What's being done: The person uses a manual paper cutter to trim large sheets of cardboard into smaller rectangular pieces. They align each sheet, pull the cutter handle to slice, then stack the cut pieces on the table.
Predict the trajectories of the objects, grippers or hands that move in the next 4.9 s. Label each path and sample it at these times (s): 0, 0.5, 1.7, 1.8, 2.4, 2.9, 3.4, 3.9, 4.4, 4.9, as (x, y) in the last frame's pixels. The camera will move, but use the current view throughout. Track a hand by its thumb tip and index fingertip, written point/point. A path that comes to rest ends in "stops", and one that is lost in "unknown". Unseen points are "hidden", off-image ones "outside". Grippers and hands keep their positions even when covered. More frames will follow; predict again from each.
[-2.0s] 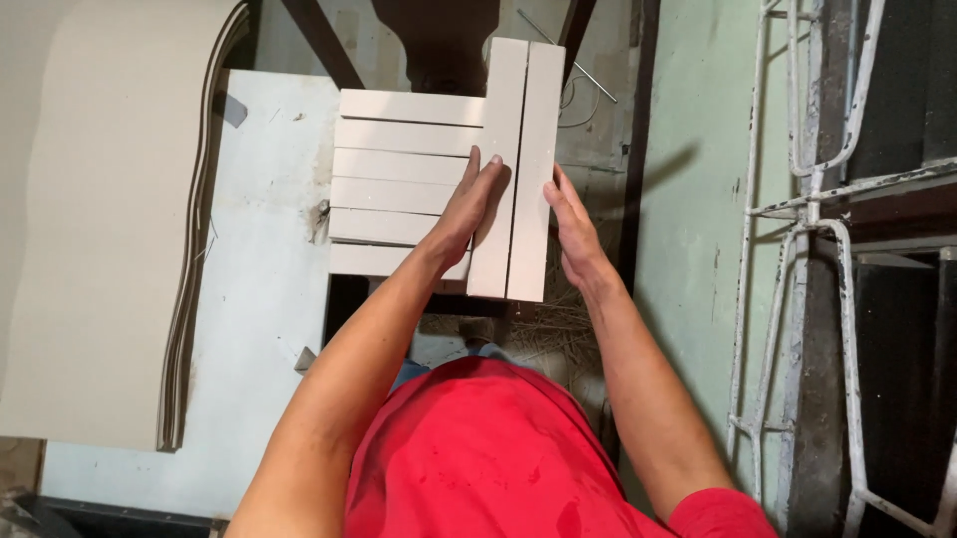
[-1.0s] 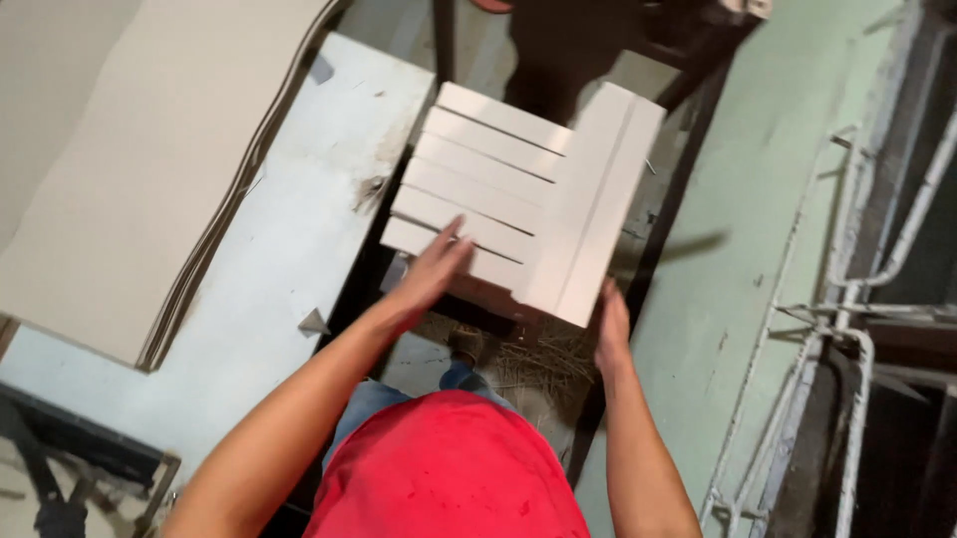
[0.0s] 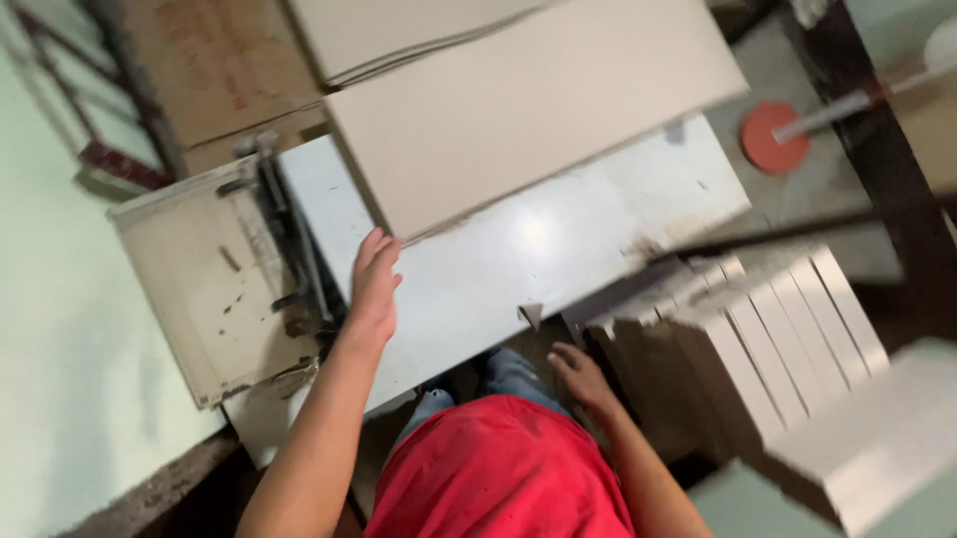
large cardboard sheet: (531, 112) (543, 95) (551, 80) (551, 79) (558, 92) (538, 101) (549, 88) (537, 114) (511, 164) (488, 164)
left hand: (397, 242)/(376, 231) (416, 223)/(404, 233) (421, 188)/(398, 190) (416, 185)/(400, 194) (402, 223)/(406, 222) (421, 233)/(407, 237) (419, 195)/(416, 198) (190, 351)/(195, 340) (260, 382)/(256, 377) (309, 280)/(285, 228)
right hand: (548, 355)/(552, 346) (531, 280)/(528, 276) (514, 149)/(515, 166) (514, 150)/(514, 166) (488, 200)/(489, 207) (519, 278)/(523, 279) (492, 223)/(493, 233) (484, 210)/(484, 222) (408, 270)/(413, 288) (403, 265)/(403, 285)

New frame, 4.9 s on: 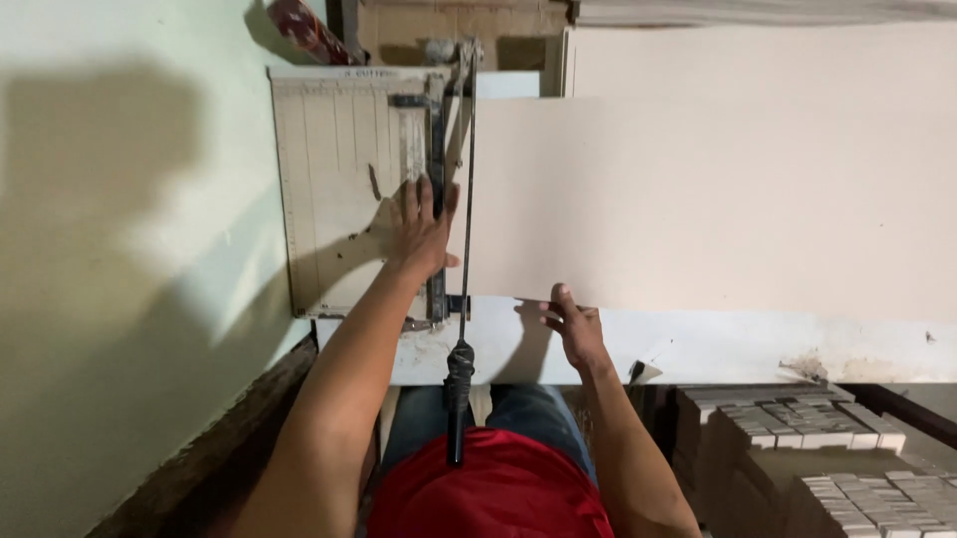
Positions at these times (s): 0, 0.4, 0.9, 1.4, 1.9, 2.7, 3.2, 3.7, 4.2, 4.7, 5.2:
large cardboard sheet: (710, 205) (694, 197) (705, 207) (738, 207) (708, 219) (698, 209) (704, 213) (698, 213) (689, 209) (700, 220) (700, 220)
paper cutter blade arm with black handle: (464, 314) (464, 314) (469, 287) (475, 311) (475, 311) (457, 311) (467, 310) (467, 310) (467, 310) (471, 278) (465, 291)
narrow cardboard strip: hidden hidden hidden (370, 169) (309, 173) stops
narrow cardboard strip: hidden hidden hidden hidden hidden hidden hidden hidden hidden (387, 202) (409, 221)
left hand: (455, 259)/(455, 188) (447, 256)/(449, 182) (446, 252)/(455, 193) (404, 271)/(400, 275) (444, 268)/(445, 198) stops
right hand: (557, 286)/(543, 300) (448, 349)/(488, 298) (436, 365)/(468, 332) (583, 285)/(582, 305) (532, 287)/(520, 302) (423, 378)/(459, 322) (566, 296)/(575, 295) (569, 302)/(575, 299) (543, 297)/(543, 306) (451, 360)/(471, 325) (449, 364)/(471, 324)

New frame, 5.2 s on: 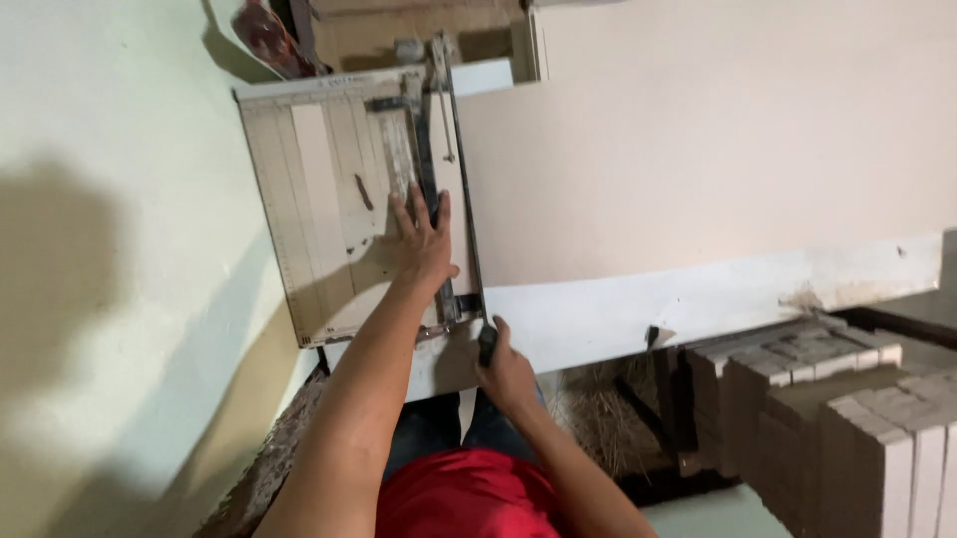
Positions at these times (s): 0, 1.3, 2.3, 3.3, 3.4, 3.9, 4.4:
large cardboard sheet: (703, 172) (684, 158) (713, 157) (670, 167) (669, 165) (682, 170) (690, 166)
narrow cardboard strip: (453, 191) (234, 188) stops
narrow cardboard strip: hidden hidden (385, 191) (330, 172) stops
left hand: (455, 259)/(446, 185) (454, 263)/(443, 187) (397, 270)/(391, 276) (447, 229)/(427, 164) (461, 257)/(446, 185) (451, 267)/(443, 186) (462, 260)/(474, 241)
right hand: (478, 357)/(493, 312) (528, 285)/(529, 297) (598, 257)/(606, 274) (548, 268)/(537, 285) (546, 266)/(535, 284) (467, 366)/(493, 315) (506, 330)/(529, 306)

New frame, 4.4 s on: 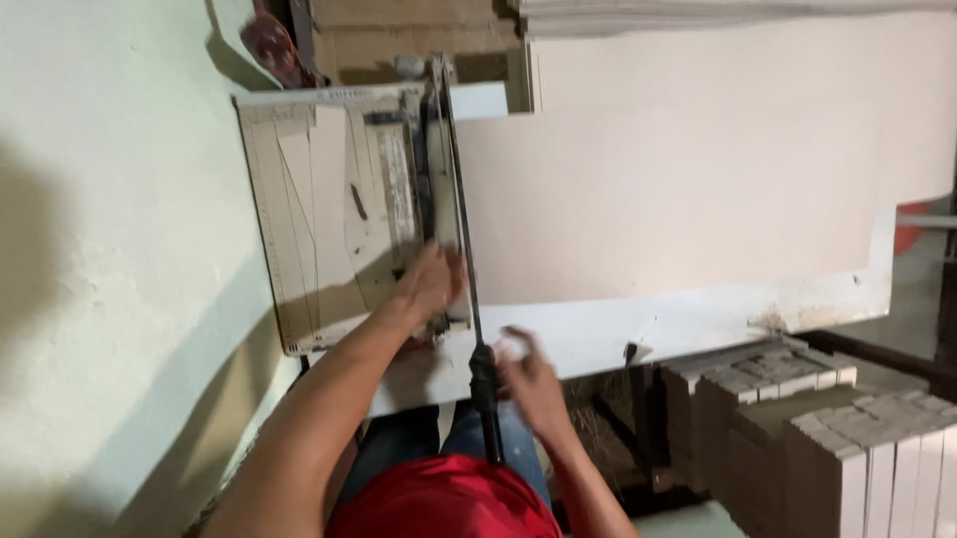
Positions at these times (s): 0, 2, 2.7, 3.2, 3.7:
large cardboard sheet: (670, 202) (663, 203) (632, 202) (651, 205) (651, 205)
paper cutter blade arm with black handle: (476, 317) (476, 317) (476, 317) (467, 285) (479, 317)
narrow cardboard strip: (443, 194) (328, 195) hidden hidden hidden
narrow cardboard strip: hidden (418, 213) (333, 202) stops
left hand: (453, 281)/(466, 264) (440, 316)/(432, 323) (441, 294)/(434, 228) (446, 293)/(441, 216) (441, 306)/(433, 313)
right hand: (498, 350)/(518, 328) (579, 289)/(584, 307) (531, 302)/(523, 321) (469, 374)/(479, 331) (565, 300)/(584, 313)

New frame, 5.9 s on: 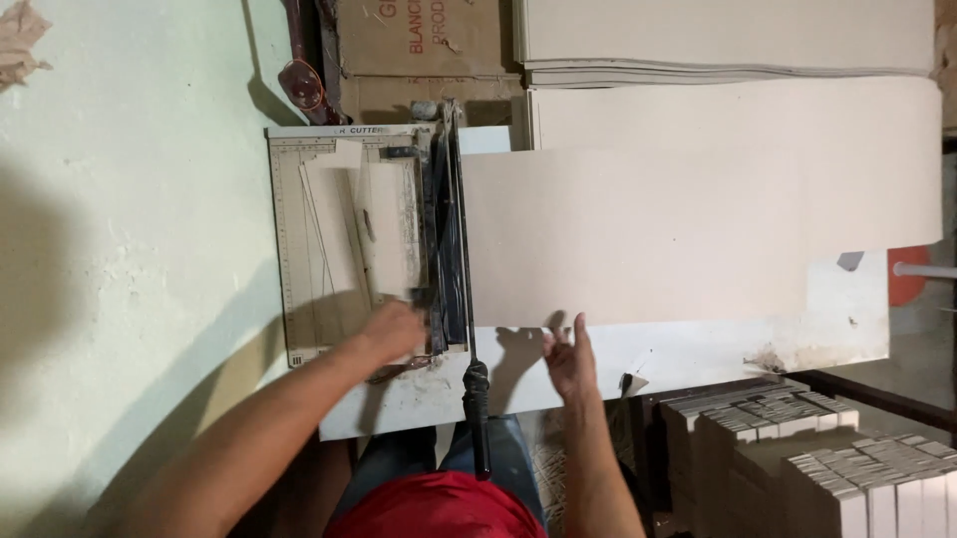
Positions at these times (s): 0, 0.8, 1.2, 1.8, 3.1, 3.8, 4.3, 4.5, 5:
large cardboard sheet: (636, 236) (612, 246) (608, 235) (614, 233) (601, 246) (606, 233) (613, 233) (613, 233) (594, 241)
paper cutter blade arm with black handle: (471, 332) (471, 332) (471, 332) (463, 312) (470, 334) (468, 317) (472, 330) stops
narrow cardboard strip: (389, 229) (345, 214) (345, 214) (345, 214) hidden hidden hidden hidden hidden
narrow cardboard strip: hidden hidden hidden (446, 227) (345, 214) (345, 214) (345, 214) (345, 214) hidden
narrow cardboard strip: hidden hidden hidden hidden hidden hidden (444, 216) (425, 239) (345, 211)
left hand: (414, 337)/(409, 341) (430, 284)/(430, 249) (447, 301)/(437, 243) (441, 306)/(444, 232) (411, 296)/(417, 263) (444, 308)/(441, 232) (449, 291)/(446, 276) (436, 338)/(441, 333) (422, 294)/(429, 247)
right hand: (577, 315)/(570, 329) (540, 330)/(537, 341) (541, 322)/(539, 331) (459, 391)/(476, 354) (548, 327)/(552, 339) (449, 394)/(476, 353) (490, 373)/(499, 351) (569, 315)/(571, 331) (541, 317)/(540, 328)

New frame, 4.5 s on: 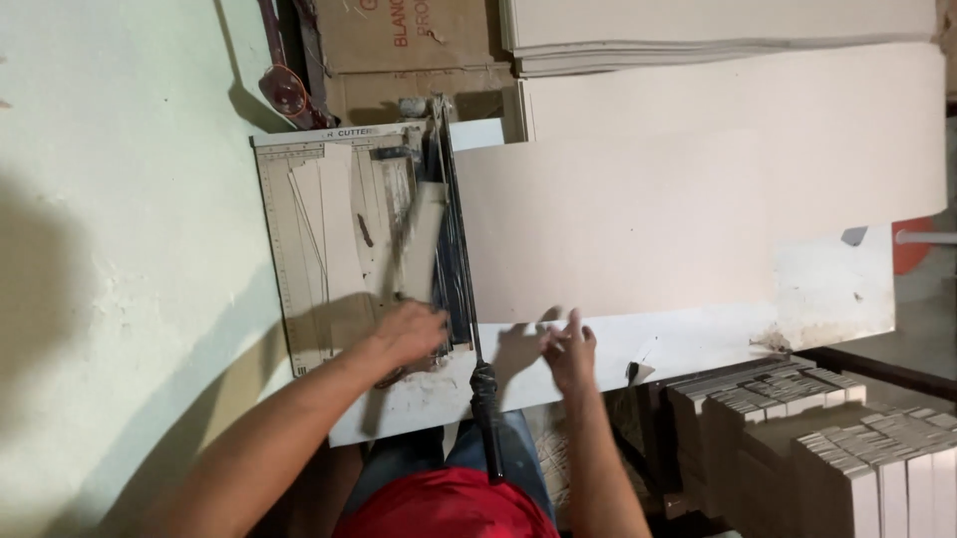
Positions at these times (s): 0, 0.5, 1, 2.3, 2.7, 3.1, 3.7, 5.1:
large cardboard sheet: (616, 226) (595, 235) (595, 222) (810, 281) (737, 265) (629, 219) (602, 248) (592, 235)
narrow cardboard strip: (423, 244) (339, 220) (339, 220) hidden hidden hidden hidden hidden
left hand: (441, 342)/(445, 337) (424, 300)/(428, 251) (451, 313)/(443, 236) (369, 266)/(313, 230) (345, 231)/(319, 207) (365, 295)/(305, 283) (380, 303)/(348, 266) (452, 303)/(454, 247)
right hand: (573, 311)/(577, 325) (545, 314)/(545, 325) (451, 399)/(489, 345) (914, 392)/(913, 345) (871, 161)/(864, 140) (634, 282)/(634, 296) (540, 332)/(545, 342) (462, 416)/(499, 362)

